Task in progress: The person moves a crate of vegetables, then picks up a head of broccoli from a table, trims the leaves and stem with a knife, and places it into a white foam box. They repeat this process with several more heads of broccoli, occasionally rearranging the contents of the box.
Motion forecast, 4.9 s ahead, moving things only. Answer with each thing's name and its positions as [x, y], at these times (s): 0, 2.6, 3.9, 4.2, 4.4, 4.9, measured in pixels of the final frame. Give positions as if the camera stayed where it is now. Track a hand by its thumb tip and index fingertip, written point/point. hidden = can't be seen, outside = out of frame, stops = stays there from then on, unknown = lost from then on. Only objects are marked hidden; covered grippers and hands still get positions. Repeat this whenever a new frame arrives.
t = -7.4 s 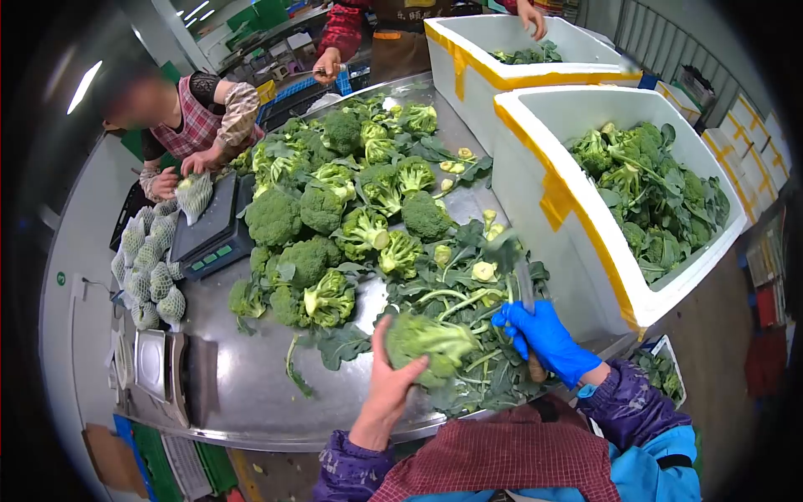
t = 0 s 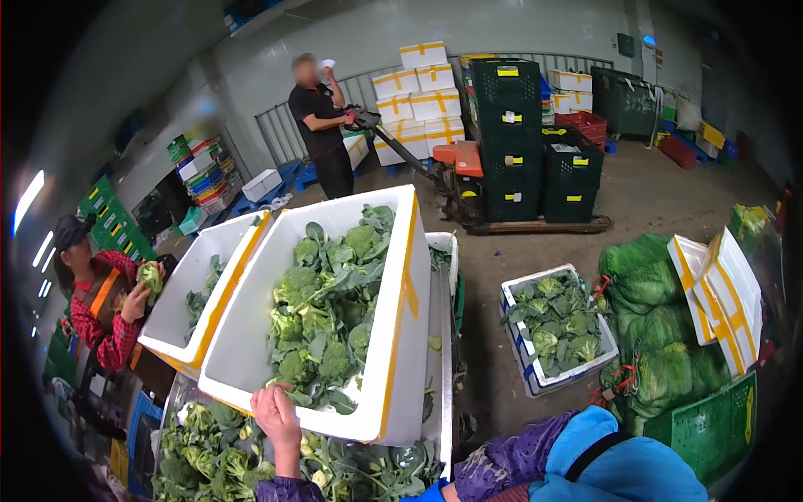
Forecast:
left hand: [277, 391]/[287, 391] [279, 372]/[287, 384] unknown
right hand: outside [467, 424]/[453, 420] unknown

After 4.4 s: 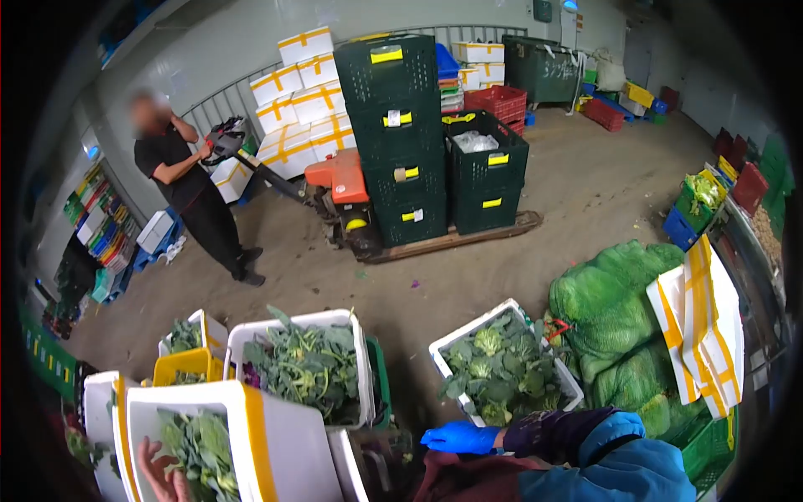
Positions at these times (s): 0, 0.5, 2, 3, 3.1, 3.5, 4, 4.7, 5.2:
dark green crate of bagged leafy vegetables: [386, 70] [386, 70] [386, 70] [377, 69] [377, 70] [380, 68] [390, 73] [398, 80] [400, 109]
left hand: [181, 478]/[148, 443] [208, 313]/[195, 286] [376, 60]/[377, 58] [379, 48]/[375, 48] [379, 48]/[375, 49] [386, 38]/[383, 38] [400, 44]/[403, 44] [403, 60]/[399, 62] [394, 108]/[389, 108]
right hand: [430, 448]/[424, 443] [426, 358]/[425, 361] [451, 154]/[453, 154] [419, 48]/[421, 43] [418, 50]/[419, 44] [422, 33]/[425, 34] [440, 43]/[442, 40] [466, 58]/[456, 50] [424, 30]/[419, 19]

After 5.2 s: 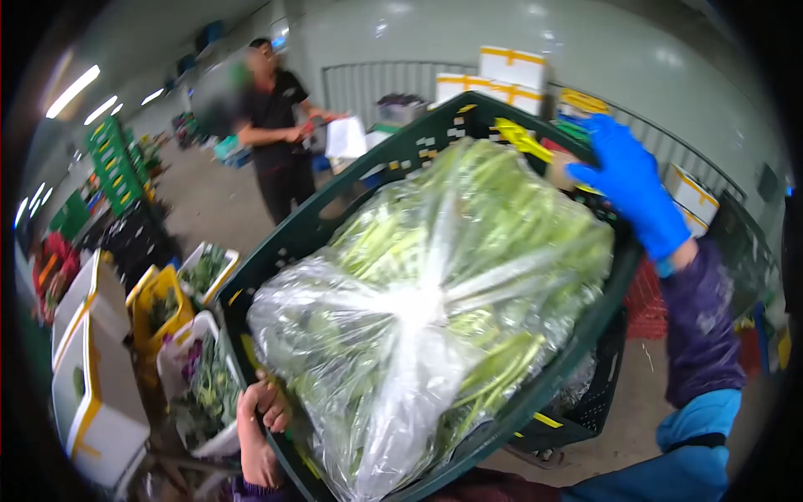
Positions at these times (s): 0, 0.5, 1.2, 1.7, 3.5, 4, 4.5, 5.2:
dark green crate of bagged leafy vegetables: [427, 307] [406, 388] [493, 474] outside hidden hidden [463, 479] [461, 474]
left hand: [261, 383]/[261, 372] [304, 480]/[296, 471] outside unknown
right hand: [577, 167]/[584, 126] [525, 153]/[518, 138] [435, 193]/[417, 183] [521, 421]/[522, 413] unknown

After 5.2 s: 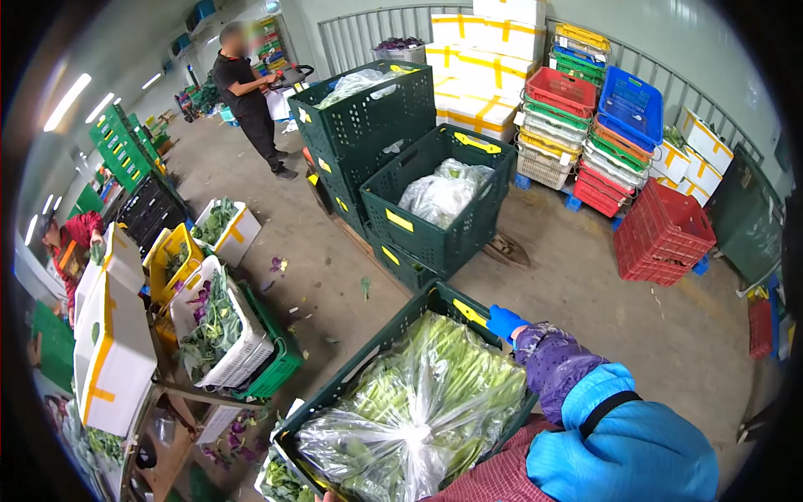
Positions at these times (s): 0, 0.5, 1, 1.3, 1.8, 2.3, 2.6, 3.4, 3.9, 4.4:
dark green crate of bagged leafy vegetables: [408, 408] [418, 376] [454, 310] [476, 269] [485, 201] [465, 160] [444, 142] [384, 112] [355, 105] [334, 94]
left hand: [329, 489]/[334, 492] [325, 438]/[328, 442] [371, 349]/[367, 345] [396, 279]/[391, 275] [420, 194]/[417, 194] [417, 137]/[414, 137] [400, 132]/[398, 132] [354, 108]/[352, 109] [330, 104]/[328, 105] [308, 93]/[309, 94]
right hand: [489, 322]/[492, 316] [512, 318]/[516, 313] [541, 271]/[547, 269] [558, 241]/[562, 240] [557, 187]/[563, 187] [525, 156]/[529, 156] [497, 130]/[500, 130] [422, 99]/[426, 98] [386, 88]/[389, 88] [361, 83]/[363, 83]

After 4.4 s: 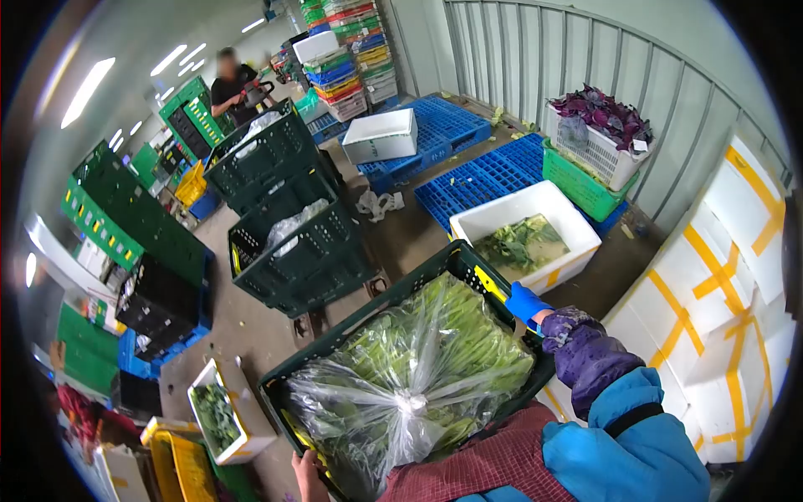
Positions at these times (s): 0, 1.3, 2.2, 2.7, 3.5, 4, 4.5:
dark green crate of bagged leafy vegetables: [408, 379] [376, 182] [449, 168] [449, 168] [449, 168] [449, 168] hidden
left hand: [309, 448]/[313, 449] [311, 198]/[312, 204] [406, 194]/[408, 197] [351, 200]/[350, 204] [317, 177]/[315, 187] [301, 171]/[288, 177] [258, 136]/[254, 142]
right hand: [507, 301]/[512, 294] [428, 158]/[431, 159] [494, 183]/[500, 181] [463, 156]/[465, 156] [415, 132]/[419, 133] [392, 123]/[395, 125] [323, 102]/[324, 107]

